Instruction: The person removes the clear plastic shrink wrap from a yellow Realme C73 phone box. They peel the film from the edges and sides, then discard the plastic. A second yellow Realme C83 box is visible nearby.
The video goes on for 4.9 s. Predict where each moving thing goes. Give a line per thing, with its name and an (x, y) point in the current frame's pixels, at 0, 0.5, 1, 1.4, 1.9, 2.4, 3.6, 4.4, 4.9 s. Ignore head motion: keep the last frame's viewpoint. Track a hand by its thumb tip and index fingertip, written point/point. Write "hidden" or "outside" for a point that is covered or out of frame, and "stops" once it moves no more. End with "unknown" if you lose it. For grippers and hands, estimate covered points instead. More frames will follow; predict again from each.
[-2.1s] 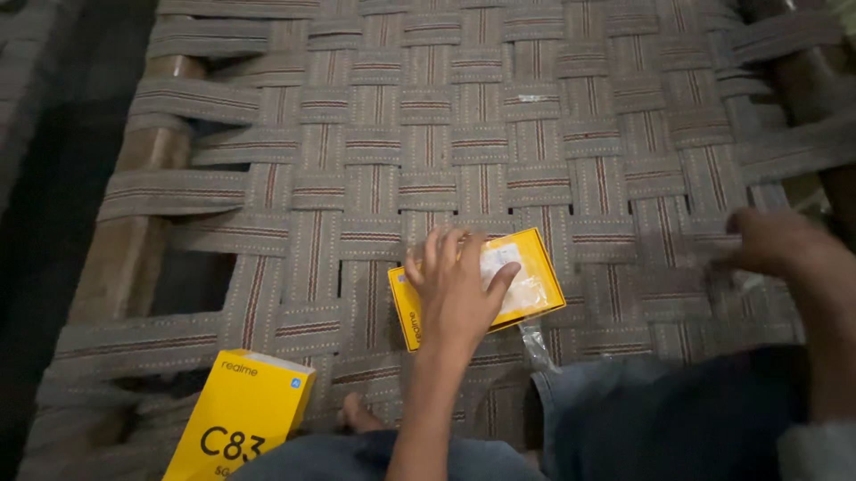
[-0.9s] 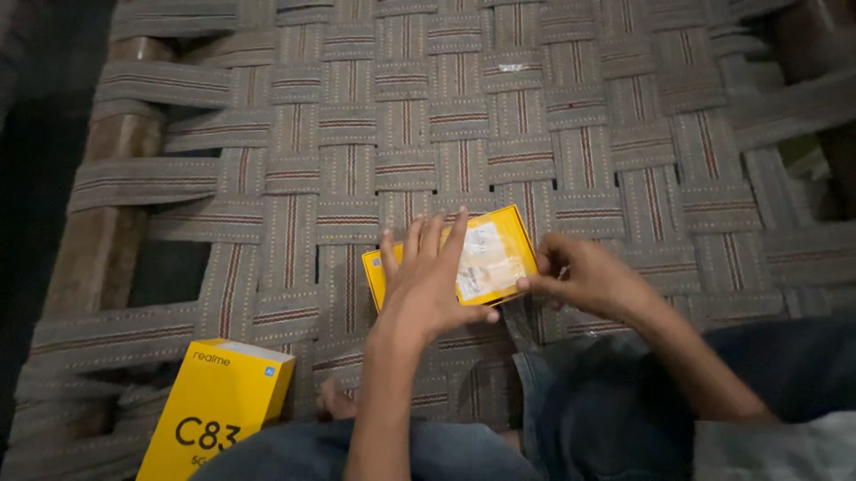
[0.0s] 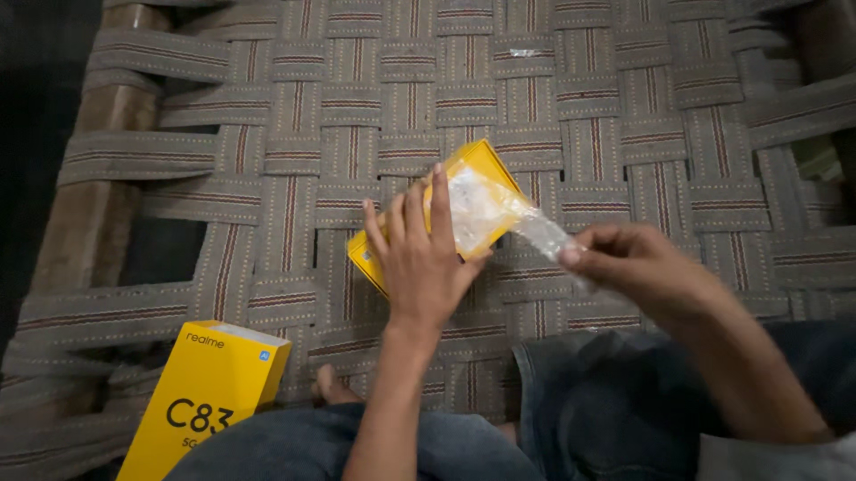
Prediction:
yellow Realme C73 phone box: (435, 220) (426, 215) (425, 217) (432, 215) (444, 222) (299, 207) (324, 200) stops
clear plastic film strip: (546, 237) (563, 216) (553, 217) (543, 223) (538, 221) (572, 152) (510, 224) (527, 247) (512, 254)
left hand: (485, 255)/(436, 168) (475, 231)/(458, 210) (505, 238)/(493, 212) (445, 216)/(432, 211) (401, 213)/(398, 216) (192, 222)/(211, 213) (445, 197)/(440, 186) (502, 216)/(498, 208) (417, 187)/(412, 167)
right hand: (569, 263)/(573, 273) (607, 237)/(608, 251) (595, 236)/(591, 242) (577, 234)/(578, 237) (571, 235)/(576, 237) (619, 204)/(617, 211) (559, 238)/(554, 238) (532, 219)/(526, 205) (538, 204)/(535, 203)

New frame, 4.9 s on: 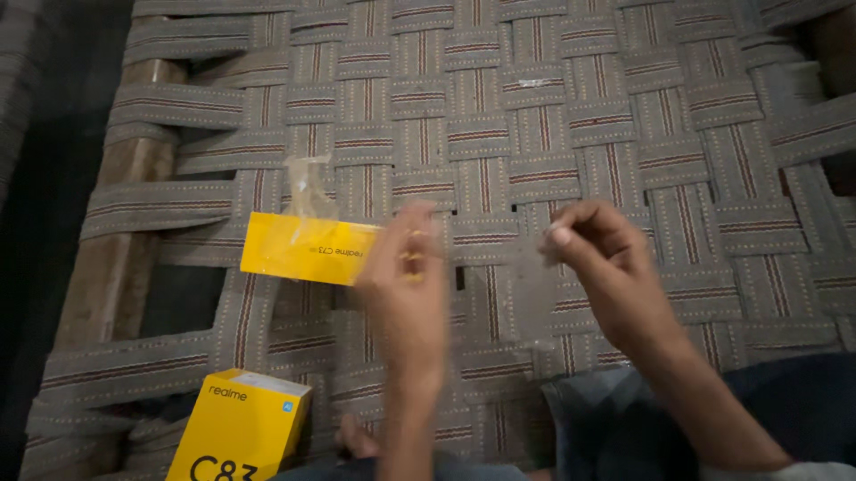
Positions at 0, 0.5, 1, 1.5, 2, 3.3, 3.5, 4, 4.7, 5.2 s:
yellow Realme C73 phone box: (332, 251) (428, 267) (596, 325) stops
clear plastic film strip: (532, 294) (547, 283) (576, 308) (559, 325) (567, 302) (556, 255) (560, 252) (553, 251) (565, 240) (539, 251)
left hand: (430, 229)/(424, 207) (380, 235)/(337, 224) (577, 269)/(543, 245) (528, 252)/(533, 253) (552, 261)/(539, 238) (530, 290)/(520, 311) (531, 289)/(523, 320) (545, 304)/(546, 301) (555, 305)/(558, 299) (561, 307)/(553, 299)
right hand: (556, 237)/(553, 235) (585, 208)/(579, 210) (587, 239)/(574, 237) (599, 241)/(573, 241) (610, 293)/(598, 269) (563, 322)/(584, 282) (568, 309)/(586, 285) (577, 293)/(594, 278) (579, 307)/(587, 282) (575, 310)/(590, 291)

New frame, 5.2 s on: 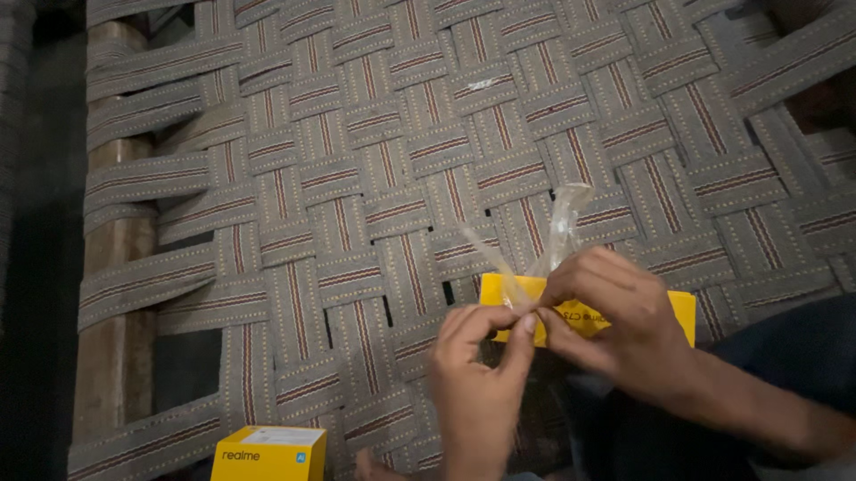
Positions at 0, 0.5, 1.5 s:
clear plastic film strip: (498, 267) (517, 265) (501, 280)
left hand: (528, 320)/(519, 312) (534, 341)/(532, 338) (521, 360)/(518, 358)
right hand: (544, 319)/(553, 298) (607, 251)/(603, 257) (535, 355)/(546, 339)

